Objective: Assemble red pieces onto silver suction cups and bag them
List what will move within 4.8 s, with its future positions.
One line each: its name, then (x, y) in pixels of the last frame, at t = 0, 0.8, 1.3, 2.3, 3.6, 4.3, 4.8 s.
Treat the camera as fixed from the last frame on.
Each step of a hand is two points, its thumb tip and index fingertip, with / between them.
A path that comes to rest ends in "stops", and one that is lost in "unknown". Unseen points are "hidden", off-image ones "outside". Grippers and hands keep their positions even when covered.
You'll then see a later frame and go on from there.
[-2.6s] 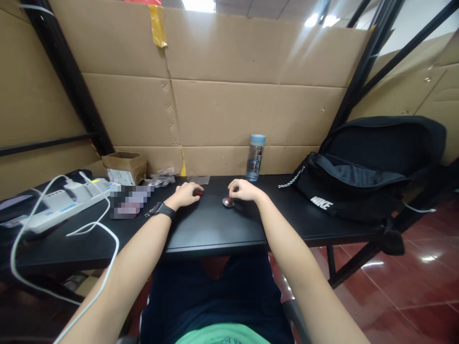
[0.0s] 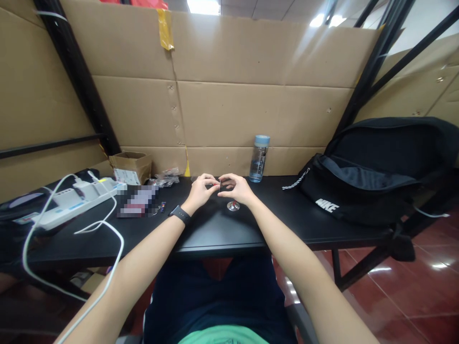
silver suction cup with red piece: (233, 205) (233, 205) (233, 205) (233, 205) (230, 193) (222, 194) (222, 195)
silver suction cup: (223, 185) (223, 184) (221, 184) (224, 189) (223, 192) (219, 194) (219, 195)
left hand: (219, 186)/(220, 186) (220, 186)/(220, 187) (219, 184)/(219, 184) (222, 192)/(221, 193) (220, 190)/(220, 191) (219, 195)/(218, 192) (219, 195)/(217, 191)
right hand: (218, 196)/(220, 180) (218, 191)/(225, 184) (221, 184)/(222, 186) (222, 189)/(223, 191) (233, 192)/(233, 193) (223, 200)/(222, 191) (221, 204)/(221, 192)

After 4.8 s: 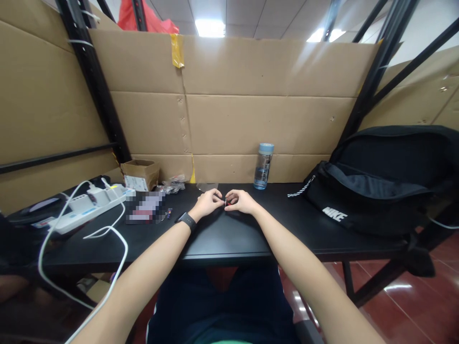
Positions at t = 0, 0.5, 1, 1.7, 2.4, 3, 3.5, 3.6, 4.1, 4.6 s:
silver suction cup with red piece: (227, 202) (239, 192) (243, 192) (239, 198) (235, 202) (230, 202) hidden hidden hidden hidden
silver suction cup: (224, 202) (237, 193) (239, 191) (236, 199) (232, 202) hidden hidden hidden hidden hidden
small clear plastic bag: (208, 186) (211, 188) (220, 195) (224, 199) (223, 198) (223, 199) (223, 198) (224, 201) (226, 199) (224, 197)
left hand: (224, 202)/(221, 198) (218, 193)/(216, 194) (212, 202)/(221, 200) (219, 206)/(229, 207) (214, 207)/(230, 209) (215, 207)/(231, 211) (214, 208)/(231, 211) (214, 209)/(231, 212) (214, 209)/(229, 214) (212, 208)/(226, 212)
right hand: (225, 211)/(225, 199) (237, 199)/(238, 190) (241, 199)/(239, 190) (237, 205)/(234, 200) (233, 208)/(232, 204) (232, 207)/(230, 203) (229, 205)/(231, 203) (232, 207)/(231, 205) (226, 206)/(231, 201) (224, 202)/(230, 197)

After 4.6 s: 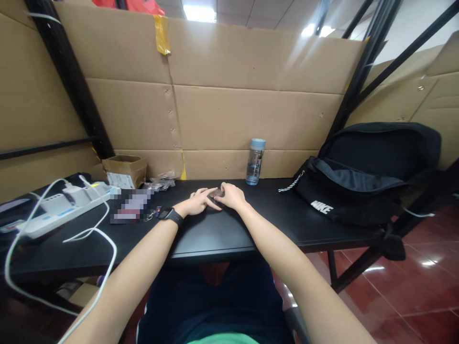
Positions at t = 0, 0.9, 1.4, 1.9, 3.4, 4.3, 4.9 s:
small clear plastic bag: (216, 193) (217, 197) (218, 197) (216, 201) (218, 200) (220, 198) (174, 164)
left hand: (204, 205)/(219, 208) (209, 196)/(211, 195) (210, 193)/(211, 194) (211, 204)/(210, 198) (207, 201)/(214, 199) (216, 201)/(219, 197) (175, 167)/(176, 166)
right hand: (216, 198)/(223, 193) (221, 197)/(221, 198) (220, 195)/(221, 197) (224, 205)/(222, 197) (227, 198)/(220, 199) (222, 200)/(221, 201) (228, 196)/(225, 192)

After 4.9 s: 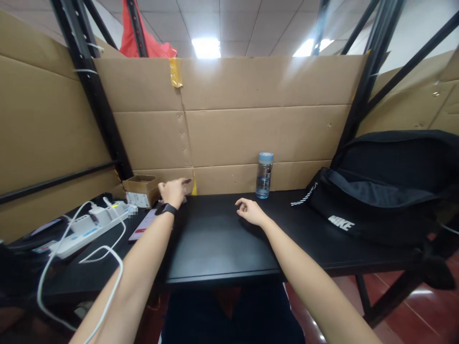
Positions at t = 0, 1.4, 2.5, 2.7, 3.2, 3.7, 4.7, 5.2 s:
left hand: (186, 184)/(187, 183) (226, 217)/(225, 208) (221, 214)/(219, 204) (223, 214)/(221, 204) (222, 212)/(219, 203) (220, 214)/(217, 201) (217, 212)/(216, 206) (189, 200)/(189, 198)
right hand: (238, 212)/(235, 207) (245, 215)/(243, 209) (248, 219)/(244, 208) (252, 219)/(246, 209) (251, 217)/(247, 207) (252, 211)/(249, 203) (244, 209)/(244, 199) (248, 214)/(244, 205)

